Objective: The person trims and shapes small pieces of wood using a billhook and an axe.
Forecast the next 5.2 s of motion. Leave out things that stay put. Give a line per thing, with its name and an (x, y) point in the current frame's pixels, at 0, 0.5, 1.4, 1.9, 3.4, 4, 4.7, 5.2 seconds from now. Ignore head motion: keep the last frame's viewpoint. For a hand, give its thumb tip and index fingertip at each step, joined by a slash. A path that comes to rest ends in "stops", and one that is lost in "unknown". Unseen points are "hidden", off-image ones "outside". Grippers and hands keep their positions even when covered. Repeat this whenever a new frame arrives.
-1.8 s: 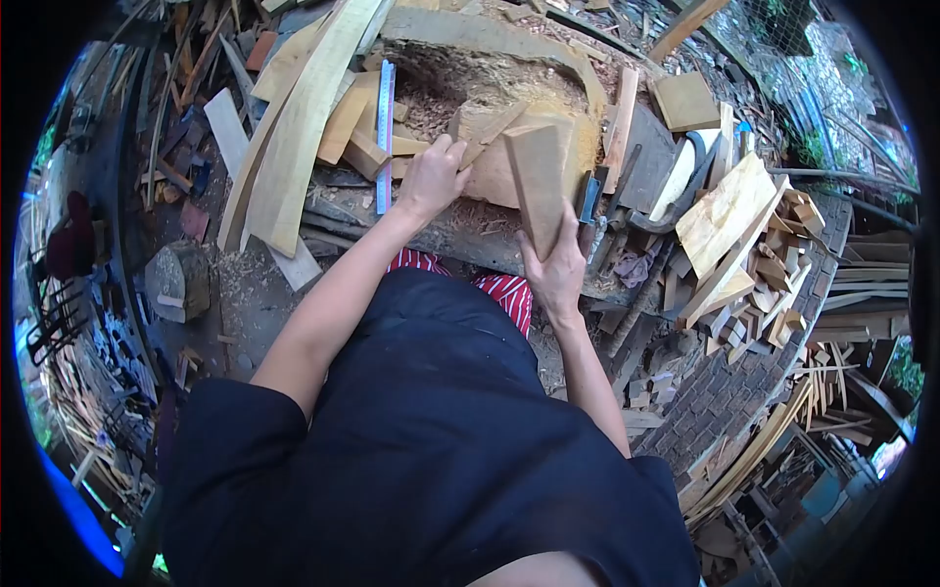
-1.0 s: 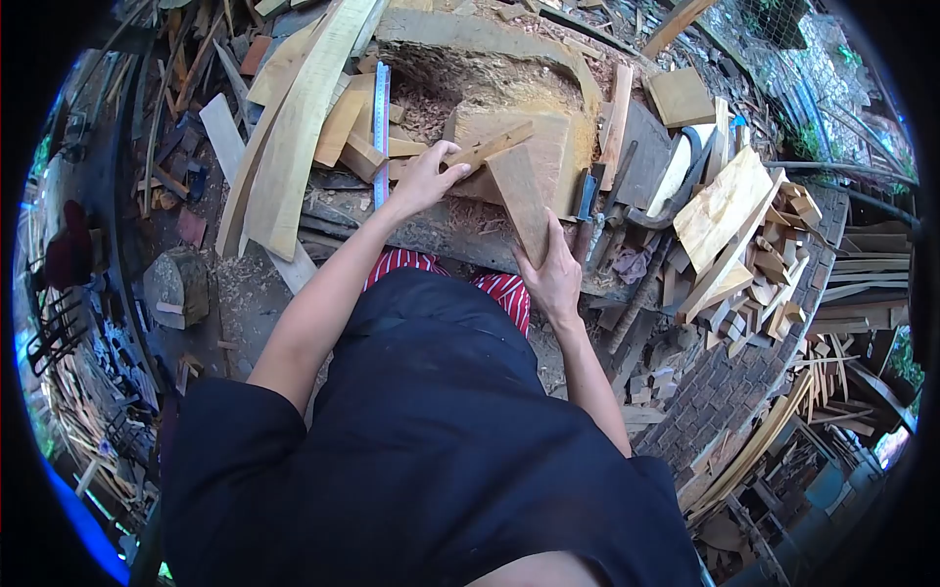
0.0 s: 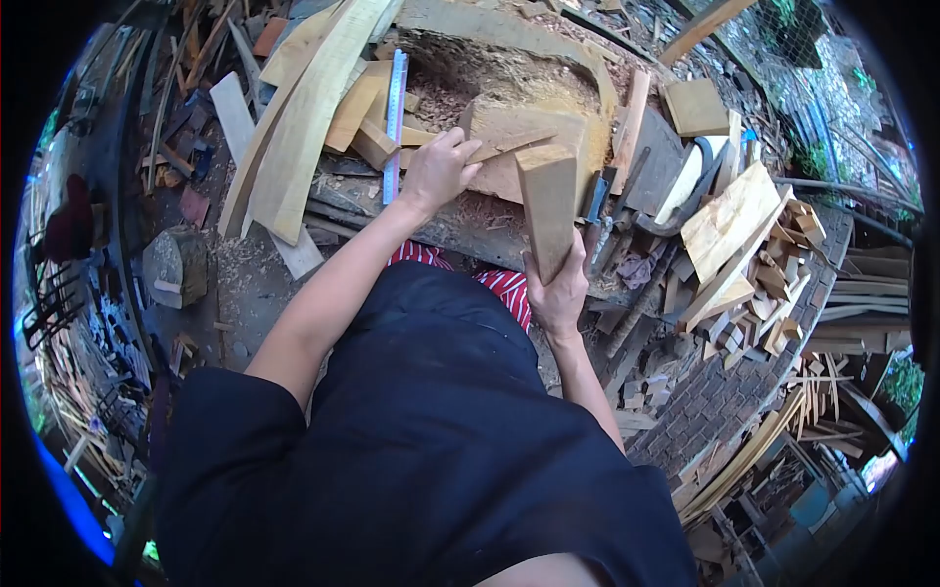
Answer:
thick rectangular wooden block: (548, 210) (534, 212) (558, 230) (555, 203) (568, 174) (566, 175) (586, 194) (591, 210)
short wood strip with a dark edge: (511, 144) (511, 150) (520, 154) (503, 158) (510, 161) (510, 161) (510, 161) (520, 184)
pale paddle-shaped wood piece: (417, 138) (417, 138) (417, 138) (417, 138) (417, 138) (392, 86) (525, 111) (588, 112)
blue metal ruler: (395, 126) (395, 126) (395, 126) (395, 126) (395, 126) (393, 123) (421, 100) (421, 100)
left hand: (475, 167)/(476, 144) (477, 162)/(476, 139) (484, 169)/(485, 147) (482, 156)/(464, 152) (408, 146)/(412, 137) (378, 63)/(374, 58) (480, 137)/(464, 132) (483, 192)/(490, 165)
right hand: (529, 254)/(570, 221) (529, 254)/(560, 219) (547, 271)/(582, 242) (539, 248)/(582, 213) (547, 210)/(590, 193) (547, 212)/(585, 190) (561, 225)/(598, 213) (567, 241)/(603, 228)

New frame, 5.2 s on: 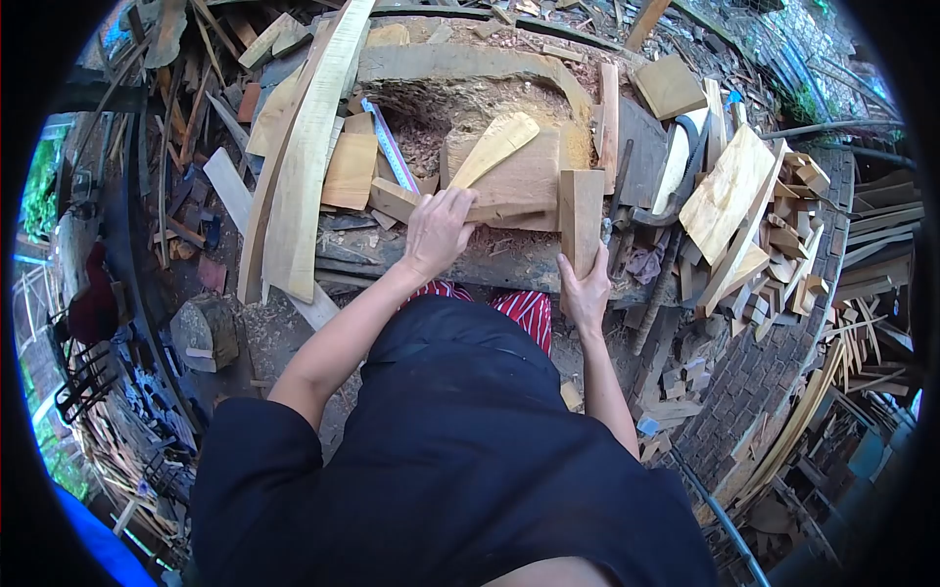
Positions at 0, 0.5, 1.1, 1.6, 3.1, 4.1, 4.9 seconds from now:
thick rectangular wooden block: (580, 220) (590, 224) (586, 215) (548, 137) (492, 128) (482, 128) (591, 100)
short wood strip with a dark edge: (507, 208) (483, 136) (514, 142) (507, 145) (510, 150) stops
left hand: (471, 225)/(471, 198) (460, 169)/(472, 140) (485, 169)/(489, 139) (484, 174)/(491, 143) (420, 185)/(411, 160) (403, 185)/(401, 163) (484, 188)/(478, 144)
right hand: (562, 255)/(596, 234) (568, 255)/(601, 239) (565, 247)/(599, 231) (547, 180)/(592, 146) (509, 185)/(498, 141) (501, 189)/(477, 144) (569, 150)/(602, 107)

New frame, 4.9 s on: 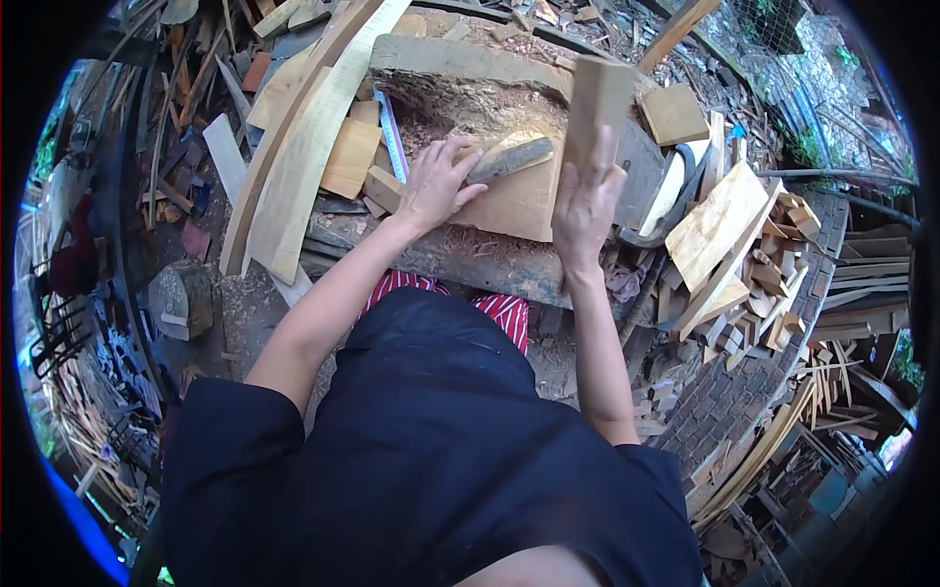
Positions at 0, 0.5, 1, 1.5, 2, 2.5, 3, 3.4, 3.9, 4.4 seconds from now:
thick rectangular wooden block: (598, 120) (582, 179) (565, 180) (593, 200) (590, 237) (559, 179) (609, 151) (585, 165) (538, 177) (557, 197)
short wood strip with a dark edge: (510, 160) (502, 143) (500, 183) (507, 191) (516, 179) (499, 177) (506, 175) (507, 181) (485, 183) (412, 120)
pale paddle-shaped wood piece: (508, 142) (510, 157) (514, 168) (527, 191) (515, 139) (500, 164) (514, 163) (506, 170) (484, 172) (418, 128)
left hand: (478, 191)/(479, 147) (481, 170)/(473, 158) (462, 194)/(468, 157) (460, 163)/(481, 137) (515, 196)/(489, 148) (480, 191)/(480, 163) (482, 195)/(482, 166) (481, 197)/(481, 166) (481, 198)/(478, 165) (407, 150)/(413, 146)
right hand: (569, 165)/(608, 129) (569, 208)/(606, 179) (557, 217)/(589, 179) (583, 208)/(625, 191) (581, 253)/(588, 233) (551, 219)/(596, 179) (564, 203)/(623, 165) (544, 216)/(616, 188) (528, 219)/(572, 174) (545, 228)/(594, 201)

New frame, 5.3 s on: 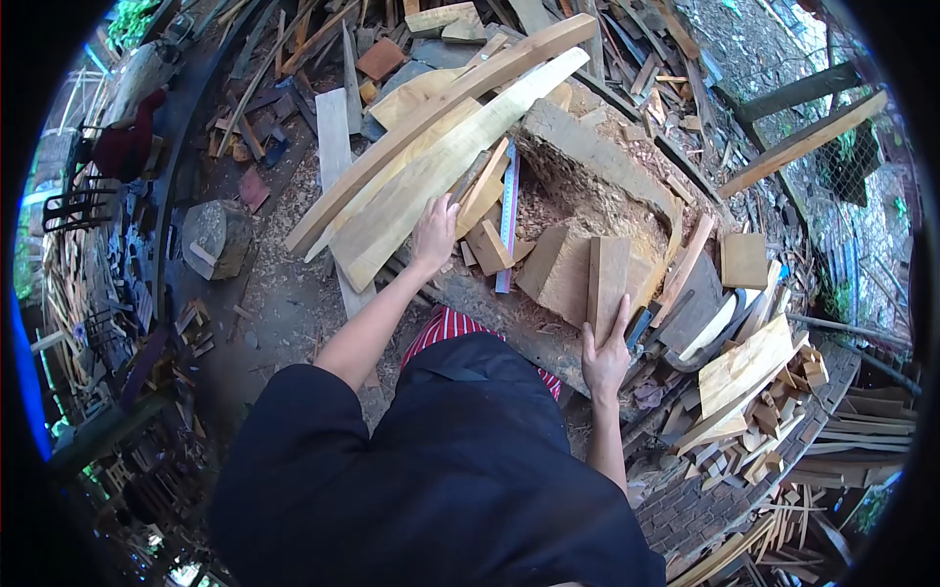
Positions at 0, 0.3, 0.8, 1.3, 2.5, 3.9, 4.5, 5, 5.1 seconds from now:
thick rectangular wooden block: (608, 288) (607, 286) (677, 337) (654, 339) (693, 301) (632, 274) (615, 265) stops
short wood strip with a dark edge: (473, 176) (479, 178) (584, 304) (588, 265) (612, 282) (502, 157) (444, 43) (438, 54) (438, 54)
pale paddle-shaped wood piece: (483, 179) (489, 187) (595, 302) (597, 263) (616, 268) (516, 161) (439, 36) (435, 66) (435, 66)
left hand: (452, 205)/(446, 195) (454, 202)/(451, 190) (561, 279)/(589, 272) (600, 324)/(607, 301) (580, 295)/(595, 268) (489, 180)/(474, 163) (430, 58)/(422, 42) (410, 130)/(397, 111) (412, 159)/(392, 133)
right hand: (588, 325)/(632, 295) (589, 324)/(633, 294) (653, 349)/(687, 355) (628, 355)/(666, 358) (663, 329)/(719, 319) (608, 310)/(649, 295) (596, 306)/(634, 280) stops

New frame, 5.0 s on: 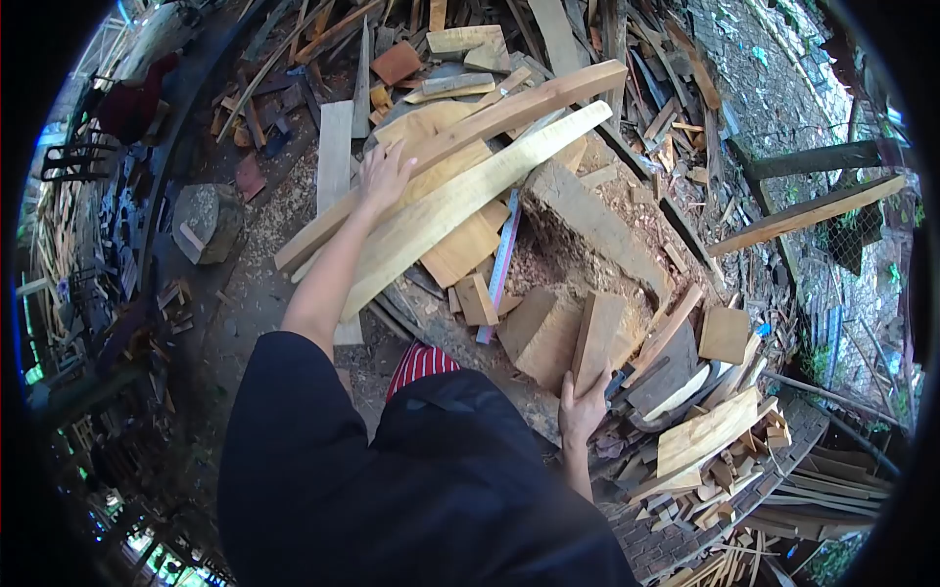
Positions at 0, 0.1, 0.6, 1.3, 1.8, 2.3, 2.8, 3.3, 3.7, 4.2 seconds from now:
thick rectangular wooden block: (595, 342) (596, 340) (589, 344) (581, 350) (589, 338) (597, 326) stops
long wide pale tapered plank: (460, 198) (460, 198) (460, 198) (460, 198) (435, 215) (443, 210) (459, 227) (458, 229) (447, 233) (447, 233)
left hand: (414, 165)/(402, 141) (411, 199)/(394, 167) (402, 303)/(393, 263) (417, 393)/(411, 367) (360, 338)/(347, 307) (363, 285)/(342, 242) (388, 312)/(389, 294) (391, 311)/(390, 282) (390, 257)/(389, 243) (404, 250)/(395, 231)
right hand: (570, 376)/(610, 359) (571, 377)/(609, 360) (569, 379)/(608, 359) (568, 382)/(605, 351) (568, 371)/(608, 348) (577, 355)/(613, 347) stops

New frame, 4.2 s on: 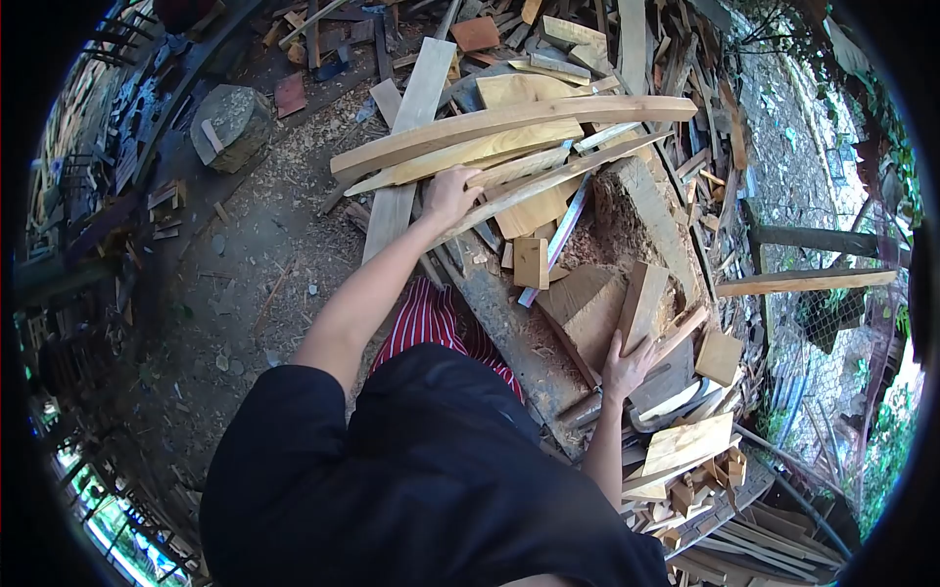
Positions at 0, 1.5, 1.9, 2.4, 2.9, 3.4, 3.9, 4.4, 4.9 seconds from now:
thick rectangular wooden block: (642, 307) (659, 325) (659, 318) (663, 318) (663, 317) (662, 315) (643, 281) (532, 241) (519, 252)
short wood piece with parallel lines: (520, 169) (600, 321) (590, 323) stops
yellowish pointed wooden slat: (464, 154) (464, 154) (464, 154) (469, 152) (479, 165) (482, 150) (431, 188) (396, 250) (524, 297)
left hand: (483, 191)/(478, 172) (550, 320)/(560, 296) (442, 201)/(446, 190) (386, 206)/(368, 176) (391, 215)/(389, 183) (392, 230)/(406, 241) (351, 304)/(391, 316) (346, 376)/(378, 380) (427, 400)/(410, 362)
right hand: (619, 332)/(647, 336) (644, 336)/(661, 344) (638, 333)/(658, 343) (637, 333)/(661, 345) (637, 332)/(660, 345) (636, 332)/(660, 343) (633, 331)/(621, 318) (538, 232)/(554, 205) (572, 309)/(546, 293)

